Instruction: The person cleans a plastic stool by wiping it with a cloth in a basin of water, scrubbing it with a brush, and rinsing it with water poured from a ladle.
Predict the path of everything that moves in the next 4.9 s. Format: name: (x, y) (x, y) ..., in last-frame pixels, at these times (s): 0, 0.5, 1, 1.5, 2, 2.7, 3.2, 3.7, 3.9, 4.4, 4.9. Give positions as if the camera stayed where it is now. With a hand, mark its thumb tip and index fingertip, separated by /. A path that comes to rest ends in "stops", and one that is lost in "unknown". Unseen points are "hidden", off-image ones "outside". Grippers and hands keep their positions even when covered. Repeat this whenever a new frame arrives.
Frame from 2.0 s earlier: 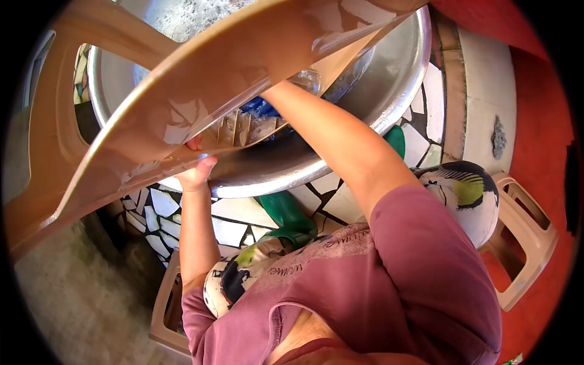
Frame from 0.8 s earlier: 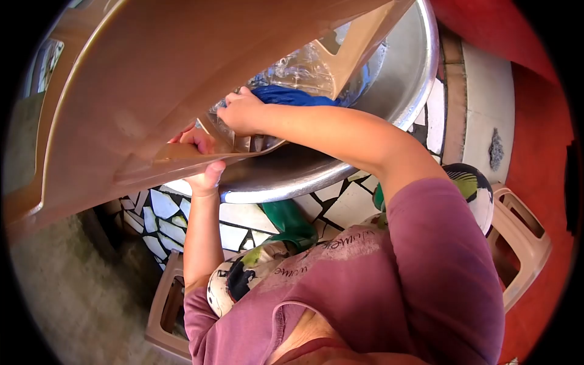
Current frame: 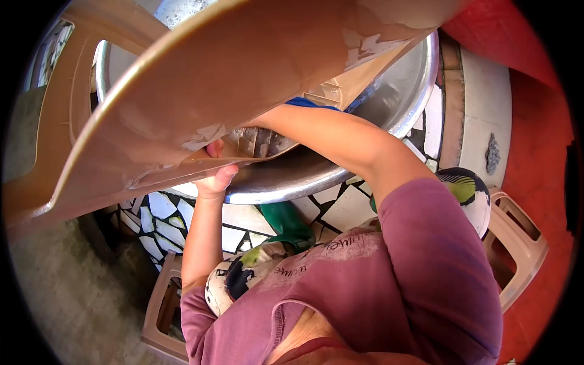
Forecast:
tan plastic stool: (214, 82) (229, 104) (212, 85) (234, 111) (239, 117) (228, 106) (239, 119) (234, 124) (245, 119) (260, 91) (246, 62)
blue cloth: (306, 103) (318, 135) (307, 104) (312, 118) (318, 136) (308, 127) (316, 135) (278, 95) (272, 112) (321, 139) (322, 120)
left hand: (236, 170)/(203, 125) (240, 167)/(215, 155) (236, 168)/(199, 128) (247, 168)/(215, 145) (246, 169)/(212, 131) (245, 167)/(218, 151) (250, 166)/(216, 131) (257, 148)/(248, 147) (242, 149)/(218, 122) (265, 159)/(250, 146) (255, 152)/(240, 143)
right hand: (235, 115)/(228, 105) (263, 112)/(254, 107) (250, 124)/(243, 113) (261, 111)/(259, 105) (271, 123)/(260, 117) (275, 105)/(270, 101) (291, 119)/(282, 112) (293, 126)/(295, 115) (276, 122)/(268, 117) (280, 112)/(280, 105) (307, 114)/(305, 116)

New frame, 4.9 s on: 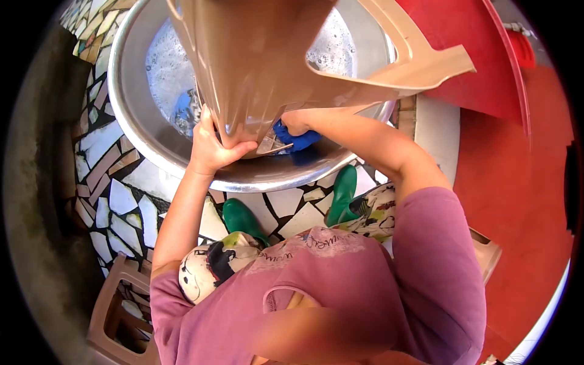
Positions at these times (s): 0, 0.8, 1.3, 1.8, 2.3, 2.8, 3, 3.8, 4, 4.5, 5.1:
tan plastic stool: (265, 68) (283, 63) (252, 41) (214, 6) (198, 37) (217, 66) (221, 65) (210, 73) (207, 75) (209, 59) (213, 64)
blue cloth: (296, 136) (282, 147) (302, 139) (315, 126) (312, 84) (257, 123) (252, 127) (273, 119) (275, 123) (263, 130) (266, 139)
left hand: (252, 141)/(239, 133) (246, 147)/(225, 102) (135, 75)/(123, 83) (217, 66)/(159, 47) (198, 91)/(157, 70) (205, 119)/(172, 95) (208, 117)/(175, 92) (195, 121)/(170, 100) (201, 125)/(179, 105) (205, 131)/(179, 105) (203, 131)/(173, 107)
right hand: (284, 129)/(281, 131) (266, 142)/(273, 133) (303, 139)/(308, 128) (306, 119)/(308, 113) (301, 54)/(297, 64) (238, 105)/(238, 102) (234, 114)/(232, 113) (253, 109)/(254, 104) (252, 115)/(253, 109) (231, 128)/(229, 118) (237, 131)/(240, 126)

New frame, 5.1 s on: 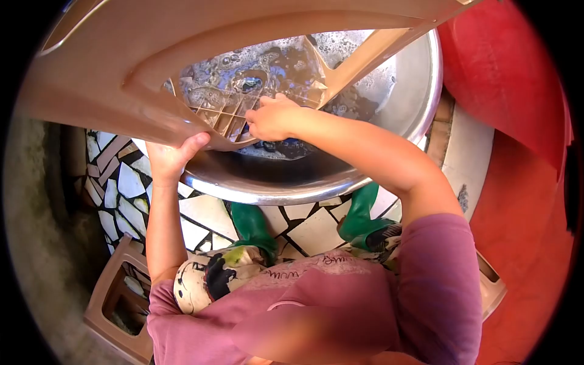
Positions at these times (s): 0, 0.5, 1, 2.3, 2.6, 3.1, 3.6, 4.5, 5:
tan plastic stool: (224, 55) (237, 55) (237, 71) (255, 99) (258, 110) (257, 101) (253, 97) (267, 92) (255, 61)
blue cloth: (285, 141) (290, 149) (291, 150) (292, 161) (291, 159) (290, 144) (283, 152) (280, 134) (308, 144)
left hand: (207, 137)/(177, 103) (212, 143)/(178, 107) (223, 149)/(205, 138) (231, 155)/(197, 111) (221, 148)/(200, 119) (231, 155)/(198, 112) (221, 154)/(195, 122) (228, 150)/(218, 123) (217, 146)/(202, 118)
right hand: (253, 130)/(257, 124) (255, 132)/(258, 126) (247, 142)/(247, 142) (249, 148)/(250, 148) (266, 142)/(265, 141) (256, 118)/(255, 121) (240, 136)/(237, 133) (279, 155)/(276, 135) (310, 119)/(305, 114)

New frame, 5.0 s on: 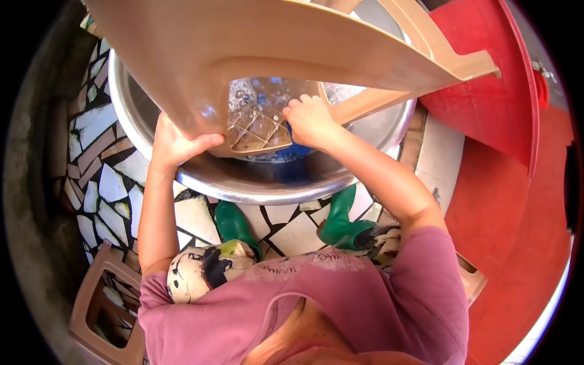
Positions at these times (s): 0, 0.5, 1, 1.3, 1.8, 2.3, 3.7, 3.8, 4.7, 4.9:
tan plastic stool: (260, 64) (275, 70) (298, 83) (299, 86) (276, 59) (270, 70) (213, 54) (211, 55) (215, 67) (217, 85)
blue cloth: (294, 146) (288, 147) (285, 153) (289, 154) (272, 154) (316, 146) (320, 131) (321, 124) (241, 110) (248, 74)
left hand: (219, 139)/(204, 113) (234, 150)/(210, 92) (234, 155)/(213, 102) (235, 159)/(220, 106) (213, 124)/(201, 58) (166, 69)/(158, 37) (153, 103)/(153, 125) (153, 103)/(154, 125) (166, 103)/(165, 127) (160, 107)/(165, 113)
right hand: (297, 123)/(292, 118) (287, 134)/(285, 130) (282, 130)/(279, 125) (268, 128)/(266, 124) (278, 143)/(282, 140) (341, 139)/(332, 127) (313, 115)/(313, 121) (312, 107)/(315, 114) (244, 105)/(238, 103) (249, 114)/(242, 109)

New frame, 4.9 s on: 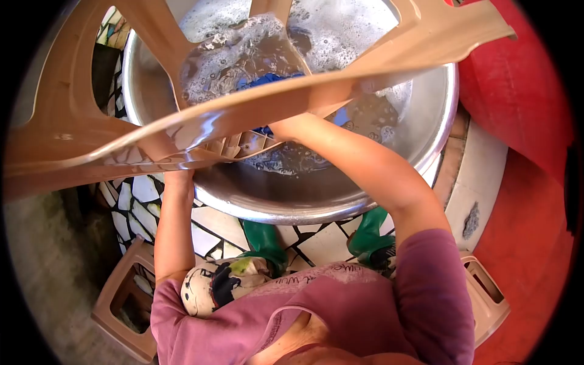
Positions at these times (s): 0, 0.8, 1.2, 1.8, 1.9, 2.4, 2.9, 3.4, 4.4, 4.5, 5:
tan plastic stool: (233, 100) (222, 85) (230, 97) (238, 111) (238, 109) (233, 109) (239, 111) (242, 111) (240, 80) (243, 86) (261, 79)
blue cloth: (269, 84) (275, 104) (244, 137) (277, 101) (277, 100) (276, 102) (279, 101) (281, 103) (273, 115) (274, 123) (275, 128)
left hand: (176, 127)/(182, 131) (178, 124)/(180, 145) (176, 127)/(180, 146) (186, 121)/(188, 144) (191, 120)/(190, 148) (196, 126)/(195, 146) (189, 119)/(194, 146) (195, 124)/(195, 143) (189, 124)/(193, 116) (189, 123)/(194, 119) (177, 132)/(196, 109)
right hand: (272, 126)/(266, 120) (260, 145)/(252, 148) (254, 147)/(243, 153) (264, 149)/(262, 152) (270, 145)/(269, 142) (273, 148)/(269, 146) (263, 148)/(262, 147) (265, 141)/(253, 139) (288, 136)/(278, 140) (295, 135)/(293, 137) (277, 122)/(276, 111)

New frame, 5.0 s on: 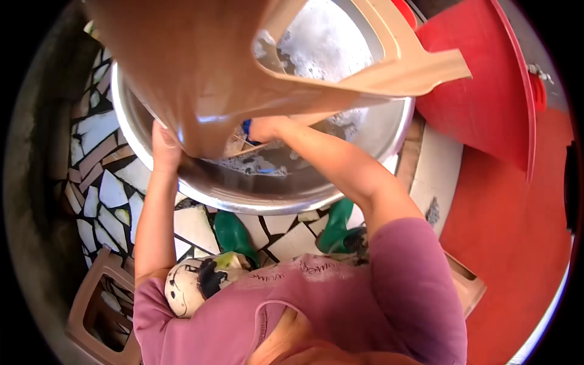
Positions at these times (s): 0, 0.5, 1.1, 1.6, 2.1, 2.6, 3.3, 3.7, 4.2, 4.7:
tan plastic stool: (246, 78) (260, 69) (264, 65) (270, 72) (237, 79) (232, 84) (231, 85) (235, 90) (230, 91) (222, 79)
blue cloth: (248, 128) hidden hidden (250, 139) (248, 108) (237, 114) (242, 115) (227, 128) (239, 114) (252, 100)
left hand: (164, 123)/(178, 104) (173, 118)/(197, 120) (167, 118)/(196, 120) (167, 119)/(196, 119) (166, 110)/(170, 117) (160, 110)/(163, 133) (156, 112)/(160, 134) (157, 108)/(163, 131) (161, 111)/(167, 134) (172, 110)/(170, 135)
right hand: (251, 122)/(249, 112) (259, 136)/(255, 131) (263, 124)/(257, 117) (252, 127)/(250, 120) (248, 127)/(239, 123) (248, 127)/(233, 119) (252, 133)/(251, 129) (227, 119)/(231, 124) (236, 122)/(217, 113) (229, 135)/(221, 122)

